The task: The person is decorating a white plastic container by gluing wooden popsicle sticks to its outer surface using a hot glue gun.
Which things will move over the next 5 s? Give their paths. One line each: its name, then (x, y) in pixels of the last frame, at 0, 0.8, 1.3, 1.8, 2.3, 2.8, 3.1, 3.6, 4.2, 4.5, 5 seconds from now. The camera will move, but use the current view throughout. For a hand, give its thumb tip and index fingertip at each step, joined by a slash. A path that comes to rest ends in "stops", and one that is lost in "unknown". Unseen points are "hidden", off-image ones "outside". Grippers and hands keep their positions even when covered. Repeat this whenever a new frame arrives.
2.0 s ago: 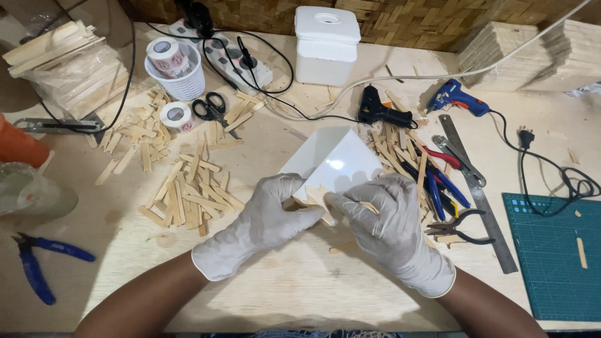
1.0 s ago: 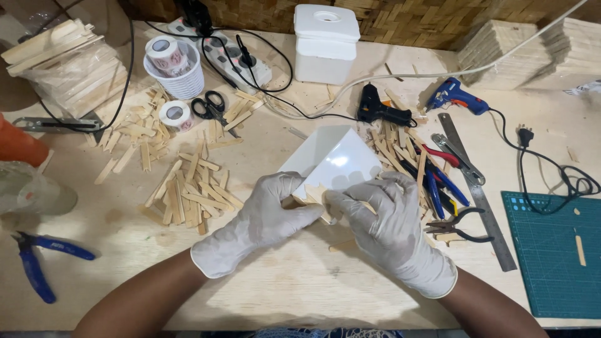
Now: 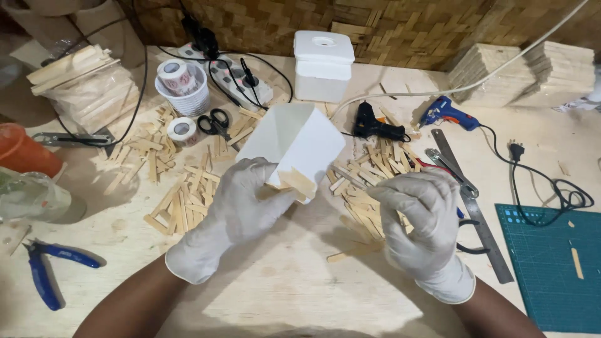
white plastic container with sticks glued on: (292, 150) (279, 166) stops
left hand: (299, 191)/(294, 191) (285, 215)/(276, 215) (242, 193)/(251, 163) (318, 299)/(336, 294) (297, 237)/(304, 221) (271, 209)/(279, 182) (266, 207)/(273, 175) (261, 202)/(269, 170) (262, 206)/(272, 176) (269, 207)/(275, 176) (269, 206)/(277, 179)
right hand: (384, 197)/(370, 196) (378, 212)/(355, 215) (394, 214)/(372, 213) (394, 209)/(380, 212) (385, 197)/(389, 190) (379, 206)/(382, 196) (380, 210)/(382, 201) (401, 207)/(403, 205) (400, 218)/(398, 207) (407, 212)/(404, 203) (376, 224)/(385, 215)

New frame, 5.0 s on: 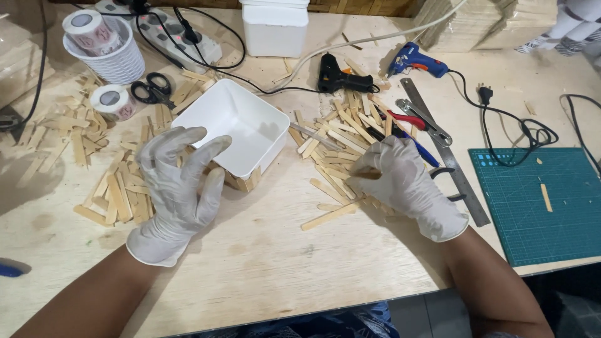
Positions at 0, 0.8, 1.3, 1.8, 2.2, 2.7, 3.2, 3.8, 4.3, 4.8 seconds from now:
wooden popsicle stick: hidden hidden hidden hidden hidden hidden hidden hidden (328, 124) (338, 139)
left hand: (220, 172)/(226, 139) (212, 162)/(220, 134) (215, 162)/(220, 132) (213, 166)/(223, 136) (212, 160)/(224, 130) (208, 160)/(221, 125) (206, 160)/(220, 126) (204, 162)/(215, 127) (205, 160)/(216, 126) (209, 158)/(217, 128)
right hand: (350, 183)/(358, 172) (373, 167)/(369, 166) (363, 181)/(366, 179) (365, 189)/(367, 176) (364, 188)/(367, 176) (367, 189)/(370, 177) (367, 189)/(371, 179) (320, 121)/(319, 112) (339, 128)/(340, 116) (330, 145)/(327, 132)

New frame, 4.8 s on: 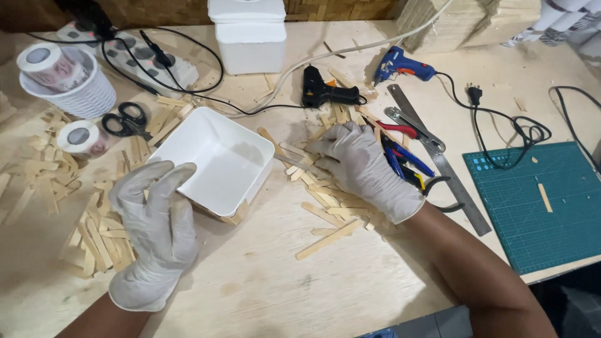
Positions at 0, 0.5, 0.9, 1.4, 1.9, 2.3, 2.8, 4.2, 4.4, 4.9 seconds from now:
wooden popsicle stick: (326, 157) (323, 160) (324, 194) (313, 217) (297, 204) (307, 208) (298, 210) (305, 200) (323, 175) (307, 176)
left hand: (185, 205)/(193, 167) (189, 204)/(195, 169) (289, 228)/(278, 194) (309, 234)/(306, 225) (301, 228)/(306, 227) (306, 238)/(305, 242) (304, 231)/(294, 255) (301, 234)/(305, 225) (256, 217)/(256, 213) (243, 229)/(228, 195)
right hand: (317, 164)/(314, 151) (335, 163)/(333, 150) (341, 190)/(334, 182) (312, 232)/(317, 210) (332, 172)/(338, 141) (300, 226)/(317, 207) (301, 199)/(311, 196) (297, 221)/(305, 211) (303, 191)/(310, 192) (303, 192)/(302, 177)

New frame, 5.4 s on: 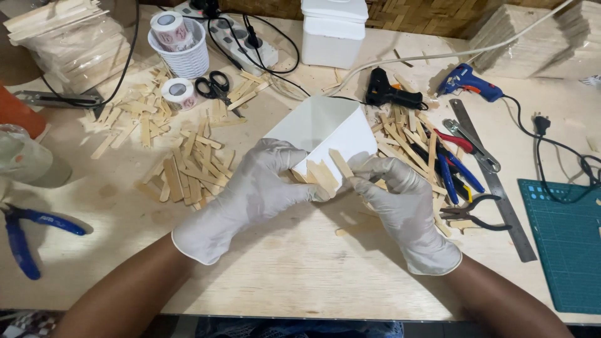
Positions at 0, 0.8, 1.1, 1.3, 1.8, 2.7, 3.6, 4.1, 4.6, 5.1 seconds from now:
white plastic container with sticks glued on: (322, 145) (327, 150) (325, 151) (325, 152) (324, 152) (317, 147) (287, 131) stops
wooden popsicle stick: (342, 165) (331, 171) (327, 172) (326, 174) (323, 175) (338, 173) (344, 198) (356, 209) (352, 202) (349, 201)
black hot glue gun: (388, 93) (388, 93) (388, 93) (388, 93) (388, 93) (388, 93) (388, 93) (388, 93) (383, 88) (403, 141)
left hand: (334, 198)/(325, 171) (330, 177)/(330, 174) (327, 172)/(324, 171) (327, 175)/(323, 174) (322, 173)/(319, 171) (334, 197)/(329, 177) (330, 199)/(326, 198) (334, 211)/(339, 221) (329, 202)/(334, 212) (325, 209)/(329, 218)
right hand: (347, 179)/(355, 165) (331, 183)/(337, 169) (329, 181)/(332, 172) (330, 181)/(333, 175) (335, 195)/(334, 178) (354, 177)/(351, 173) (358, 200)/(354, 191) (385, 105)/(397, 75) (389, 108)/(395, 75) (396, 157)/(402, 137)

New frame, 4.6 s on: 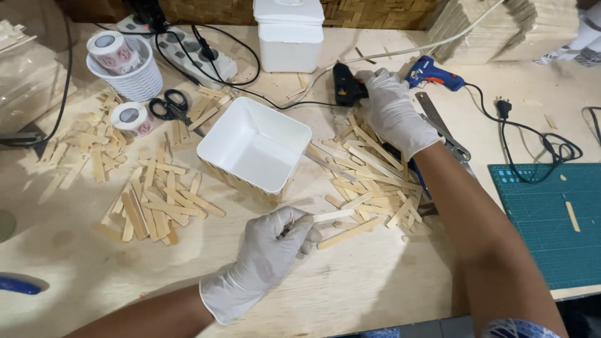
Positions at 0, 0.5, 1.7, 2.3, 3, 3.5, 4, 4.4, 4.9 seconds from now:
wooden popsicle stick: (332, 216) (328, 216) (315, 211) stops
black hot glue gun: (350, 88) (375, 145) (359, 195) (358, 195) (356, 197) (356, 198) (354, 200) (353, 203) (353, 209)
left hand: (308, 219)/(314, 229) (304, 227)/(309, 236) (300, 215)/(302, 228) (298, 215)/(303, 227) (299, 212)/(302, 226) stops
right hand: (359, 108)/(360, 74) (370, 163)/(375, 140) (360, 209)/(362, 194) (356, 207)/(371, 202) (353, 209)/(370, 203) (356, 212)/(367, 201) (353, 214)/(360, 193) (347, 212)/(372, 207) (347, 213)/(364, 198)

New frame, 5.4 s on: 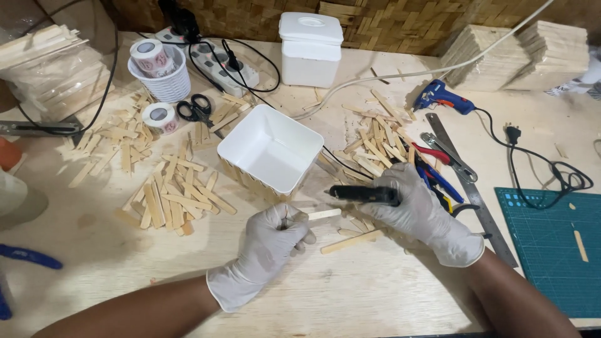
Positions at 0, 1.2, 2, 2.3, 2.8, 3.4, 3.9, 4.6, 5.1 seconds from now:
white plastic container with sticks glued on: (270, 153) (270, 153) (270, 153) (273, 151) (296, 159) (296, 166) (297, 166) (294, 168) (292, 168)
wooden popsicle stick: (322, 215) (333, 216) (354, 184) (359, 165) (307, 179) (296, 191) (293, 193) (288, 197) (283, 199)
black hot glue gun: (362, 194) (349, 123) stops
left hand: (304, 227)/(305, 226) (308, 216)/(309, 230) (301, 215)/(294, 167) (291, 201)/(281, 190) (313, 209)/(300, 190) (304, 215)/(299, 197) (288, 198)/(298, 187) (282, 197)/(280, 200) (278, 195)/(288, 211)
right hand: (359, 208)/(368, 196) (352, 193)/(336, 204) (361, 194)/(355, 190) (366, 185)/(363, 176) (322, 194)/(331, 187) (317, 208)/(322, 193) (320, 200)/(313, 197) (301, 212)/(304, 199) (295, 203)/(294, 200)

